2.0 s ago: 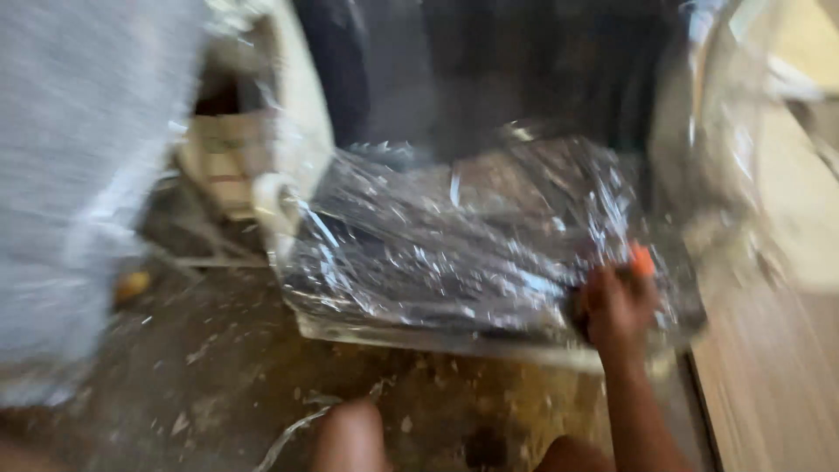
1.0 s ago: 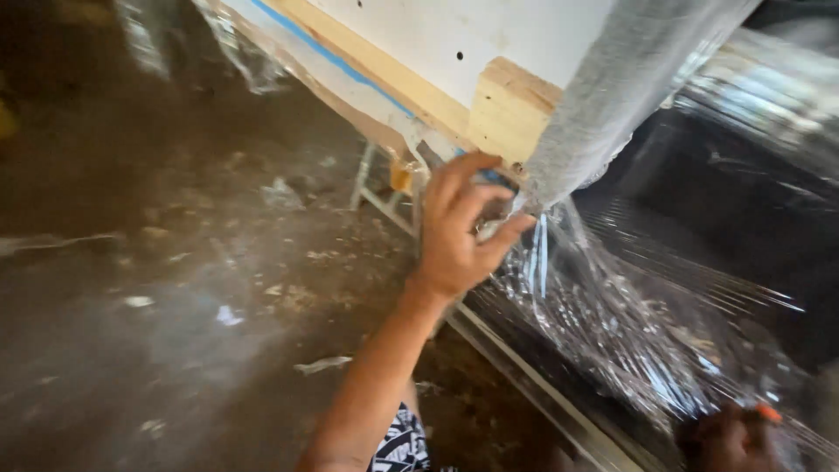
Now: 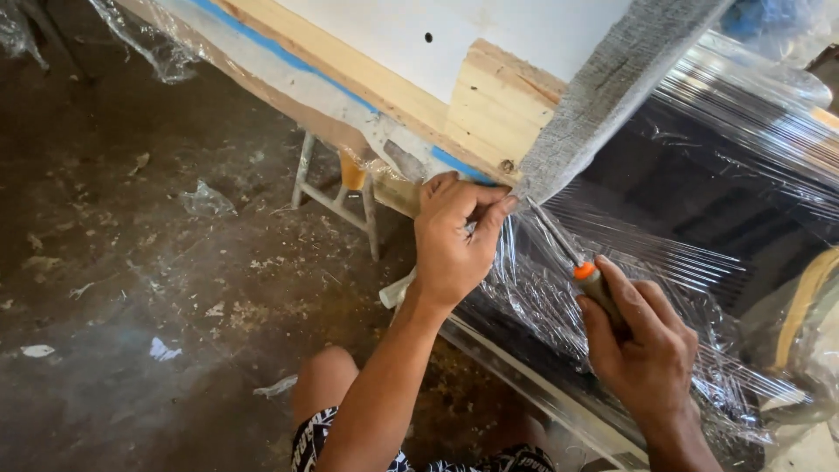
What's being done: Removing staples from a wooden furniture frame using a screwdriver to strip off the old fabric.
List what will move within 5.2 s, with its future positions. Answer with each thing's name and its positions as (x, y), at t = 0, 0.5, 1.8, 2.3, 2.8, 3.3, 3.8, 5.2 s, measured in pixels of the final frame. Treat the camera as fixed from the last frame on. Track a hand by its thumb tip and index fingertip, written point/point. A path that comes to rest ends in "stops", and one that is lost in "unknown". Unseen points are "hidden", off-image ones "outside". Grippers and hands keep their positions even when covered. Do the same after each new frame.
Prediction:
screwdriver with orange and olive handle: (586, 274) (577, 270) (578, 253) (580, 223) (564, 181) (552, 332) (579, 352) (613, 261)
left hand: (515, 201)/(506, 203) (512, 205)/(502, 204) (516, 200)/(512, 206) (521, 207)/(514, 212) (527, 203)/(521, 210) (503, 206)/(501, 205) (512, 292)/(524, 300) (458, 100)/(431, 52)
right hand: (585, 296)/(602, 260) (578, 297)/(589, 256) (584, 265)/(578, 244) (578, 238)/(582, 230) (560, 199)/(566, 177) (550, 343)/(570, 352) (593, 369)/(569, 355) (620, 291)/(631, 252)

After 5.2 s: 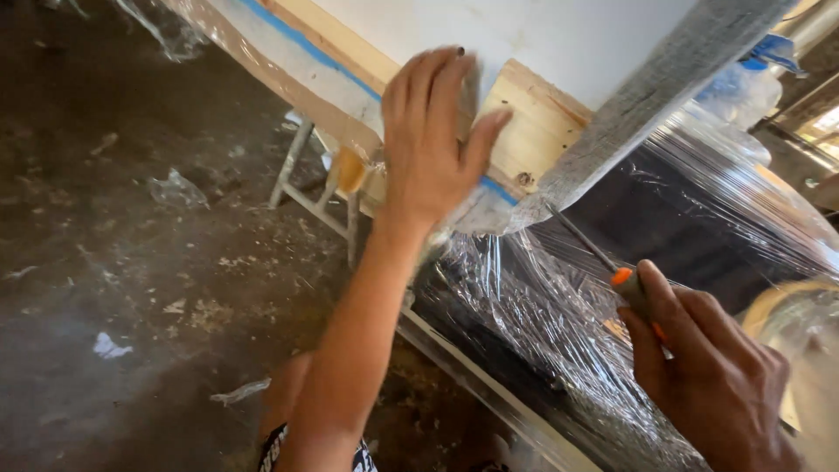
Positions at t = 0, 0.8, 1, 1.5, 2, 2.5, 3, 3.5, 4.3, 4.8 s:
screwdriver with orange and olive handle: (623, 278) (616, 251) (614, 249) (653, 290) (650, 310) (570, 318) (621, 282) (641, 279) (627, 281) (652, 267)
left hand: (505, 113)/(478, 68) (533, 103)/(513, 48) (518, 180)/(516, 167) (550, 204)/(546, 203) (528, 187)/(536, 194) (564, 193)/(549, 117) (534, 228)/(510, 205) (506, 209)/(505, 206) (500, 201)/(501, 213) (500, 202)/(509, 211)
right hand: (626, 306)/(641, 270) (626, 283)/(629, 235) (621, 273)/(628, 233) (656, 323)/(673, 276) (655, 339)/(669, 299) (575, 343)/(564, 347) (630, 318)/(635, 269) (664, 316)/(664, 272) (642, 293)/(646, 274) (669, 289)/(658, 255)

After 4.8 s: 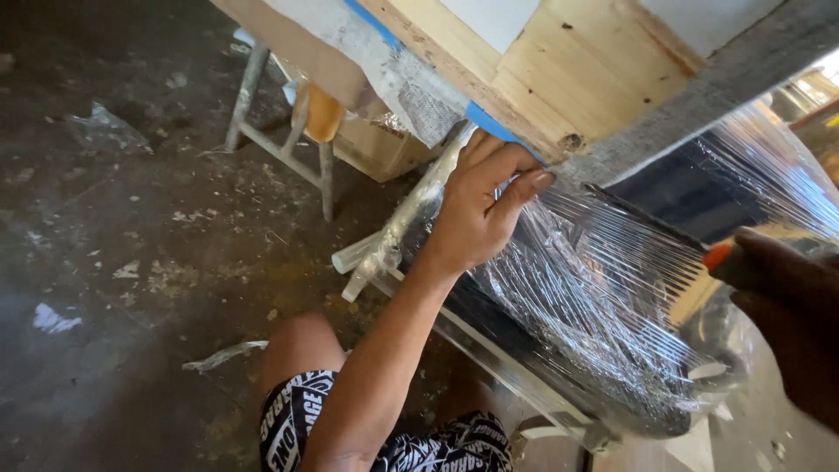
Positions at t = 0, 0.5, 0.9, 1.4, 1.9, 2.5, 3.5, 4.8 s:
screwdriver with orange and olive handle: (717, 256) (709, 257) (715, 263) (700, 244) (688, 250) (621, 308) (652, 333) (715, 278)
left hand: (544, 178)/(546, 184) (541, 175)/(541, 183) (537, 175)/(545, 181) (543, 177)/(545, 184) (552, 188)/(542, 199) (556, 206)/(554, 196) (656, 139)/(615, 65) outside
right hand: (736, 284)/(727, 242) (735, 297)/(740, 244) (729, 284)/(733, 272) (709, 277)/(712, 232) (705, 289)/(704, 234) (647, 346)/(637, 319) (657, 377)/(658, 327) (726, 294)/(745, 259)

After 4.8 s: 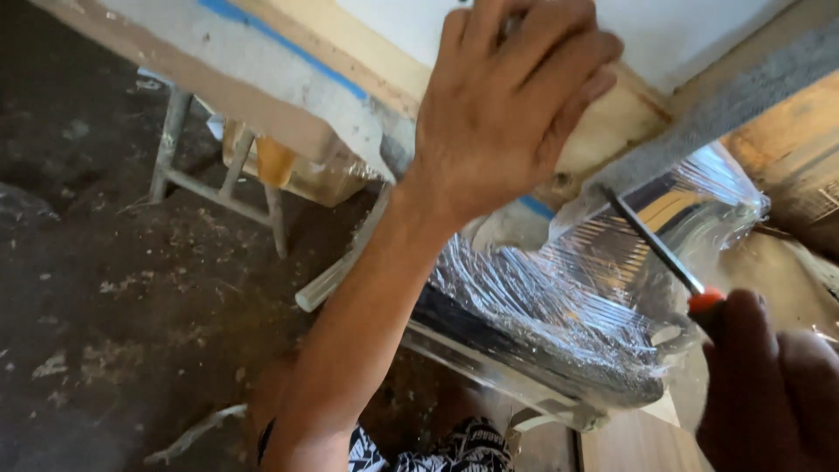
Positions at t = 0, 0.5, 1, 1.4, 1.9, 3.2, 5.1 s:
screwdriver with orange and olive handle: (705, 302) (696, 276) (708, 292) (688, 268) (648, 217) (599, 341) (494, 364)
left hand: (617, 75)/(612, 51) (629, 87)/(629, 54) (620, 92)/(620, 51) (630, 81)/(627, 62) (628, 147)/(632, 94) (640, 201)/(644, 212) (682, 223)/(652, 224)
right hand: (719, 316)/(728, 282) (716, 317)/(726, 263) (714, 314)/(736, 287) (696, 300)/(708, 253) (646, 229)/(666, 201) (598, 363)/(604, 329) (493, 379)/(482, 350)

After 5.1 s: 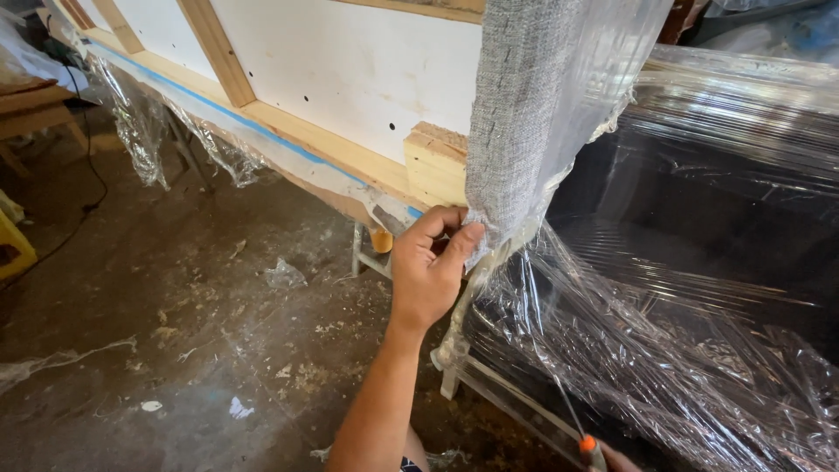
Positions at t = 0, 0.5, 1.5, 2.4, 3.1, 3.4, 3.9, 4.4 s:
screwdriver with orange and olive handle: (587, 444) (538, 296) (510, 231) (569, 302) (536, 284) (532, 286) (521, 291) (516, 285)
left hand: (481, 226)/(482, 232) (478, 234)/(478, 243) (472, 221)/(482, 228) (477, 223)/(473, 222) (408, 164)/(411, 134) (403, 166)/(419, 139) (397, 166)/(418, 139) (395, 165)/(419, 137)
right hand: (582, 461)/(577, 426) (542, 323)/(545, 285) (486, 245)/(493, 223) (554, 322)/(555, 341) (555, 320)/(545, 272) (549, 333)/(536, 280) (531, 329)/(528, 281) (532, 317)/(520, 273)

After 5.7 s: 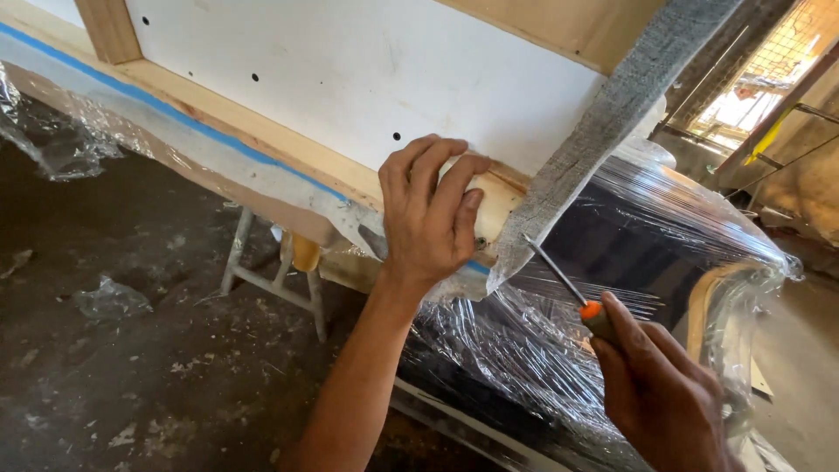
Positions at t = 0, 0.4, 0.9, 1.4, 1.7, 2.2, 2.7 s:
screwdriver with orange and olive handle: (591, 312) (597, 310) (586, 301) (571, 296) (573, 298) (566, 299) (566, 285)
left hand: (473, 188)/(486, 161) (472, 185)/(481, 155) (472, 189)/(485, 161) (533, 242)/(500, 163) (540, 240)/(505, 163) (543, 247)/(507, 166) (537, 240)/(506, 161)
right hand: (594, 344)/(610, 300) (605, 322)/(603, 305) (591, 326)/(601, 288) (581, 316)/(581, 280) (583, 322)/(589, 284) (565, 326)/(574, 303) (585, 287)/(539, 300)

